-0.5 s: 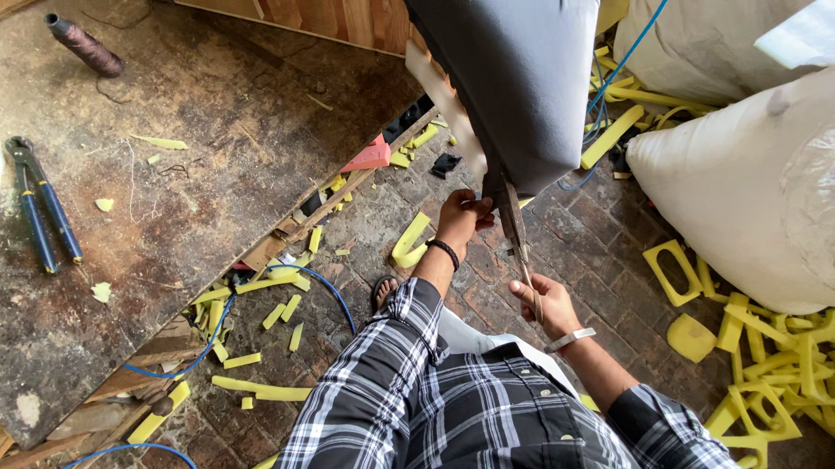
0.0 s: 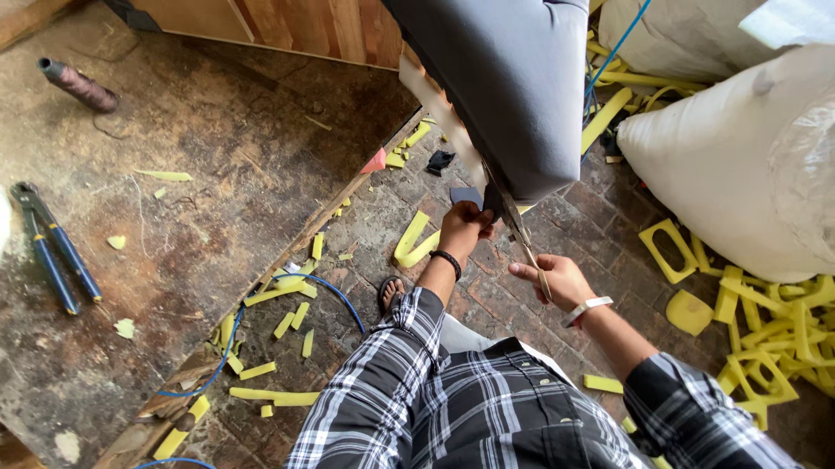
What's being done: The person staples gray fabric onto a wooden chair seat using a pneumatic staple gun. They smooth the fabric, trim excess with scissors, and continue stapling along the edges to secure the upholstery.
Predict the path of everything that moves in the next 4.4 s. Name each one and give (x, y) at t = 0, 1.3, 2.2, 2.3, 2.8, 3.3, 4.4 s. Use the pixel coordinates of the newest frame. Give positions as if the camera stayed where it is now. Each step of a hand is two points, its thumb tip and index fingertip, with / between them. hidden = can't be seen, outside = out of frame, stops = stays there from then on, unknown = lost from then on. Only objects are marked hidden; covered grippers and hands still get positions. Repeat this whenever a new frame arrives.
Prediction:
large metal scissors: (522, 240) (230, 193) (180, 163) stops
gray upholstered wooden seat: (450, 52) (450, 52) outside outside outside outside outside
left hand: (489, 212)/(478, 212) (251, 201)/(223, 190) (416, 172)/(401, 168) (421, 176)/(413, 176) (468, 86)/(418, 65) outside outside
right hand: (512, 270)/(527, 283) (469, 149)/(468, 141) outside outside outside outside outside

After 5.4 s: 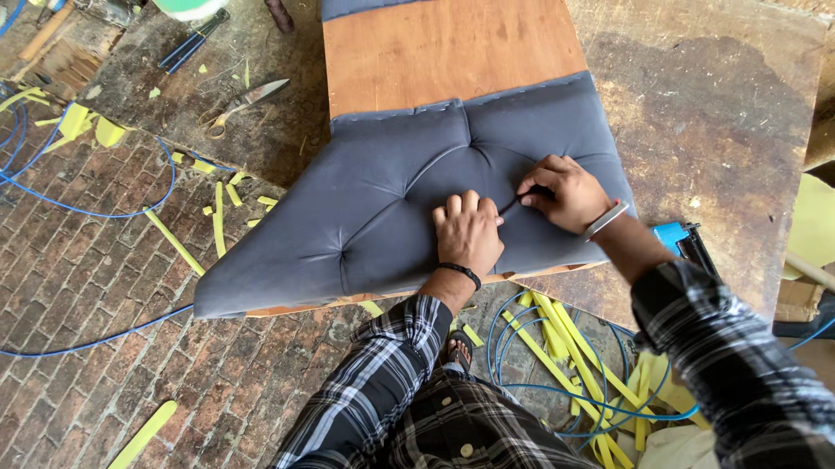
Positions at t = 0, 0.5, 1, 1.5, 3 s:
gray upholstered wooden seat: (450, 130) (450, 130) (449, 132) (424, 130) (447, 124)
left hand: (497, 214)/(488, 214) (428, 244)/(414, 207) (442, 208)/(438, 210) (396, 243)/(398, 208) (442, 219)/(436, 167)
right hand: (525, 199)/(526, 189) (525, 182)/(527, 162) (466, 219)/(476, 222) (420, 233)/(416, 210) (433, 239)/(466, 192)

